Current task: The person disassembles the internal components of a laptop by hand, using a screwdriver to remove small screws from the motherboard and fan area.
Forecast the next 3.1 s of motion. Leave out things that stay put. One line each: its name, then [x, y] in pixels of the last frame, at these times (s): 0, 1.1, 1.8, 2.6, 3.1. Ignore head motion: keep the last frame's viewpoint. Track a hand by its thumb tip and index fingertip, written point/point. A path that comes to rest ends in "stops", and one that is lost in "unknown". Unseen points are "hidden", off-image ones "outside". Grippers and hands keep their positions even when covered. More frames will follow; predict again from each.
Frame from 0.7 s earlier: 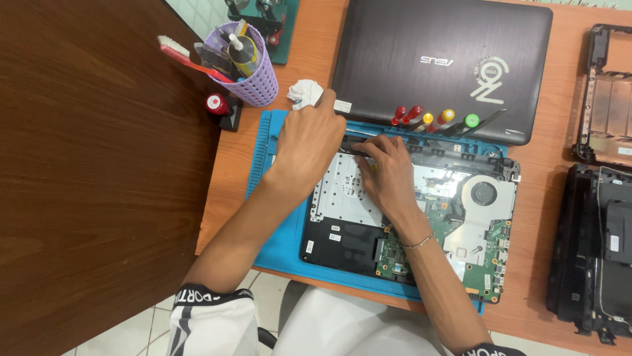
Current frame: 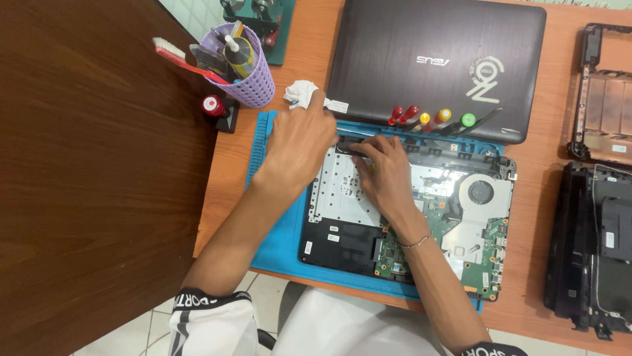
small yellow-green screwdriver: hidden hidden [280, 170] [259, 189] [265, 182]
left hand: [329, 136]/[317, 130] [311, 133]/[308, 131] [276, 168]/[275, 156] [257, 189]/[252, 177] [263, 185]/[256, 185]
right hand: [356, 160]/[353, 148] [356, 163]/[353, 150] [335, 174]/[332, 159] [304, 196]/[296, 184] [335, 197]/[336, 185]

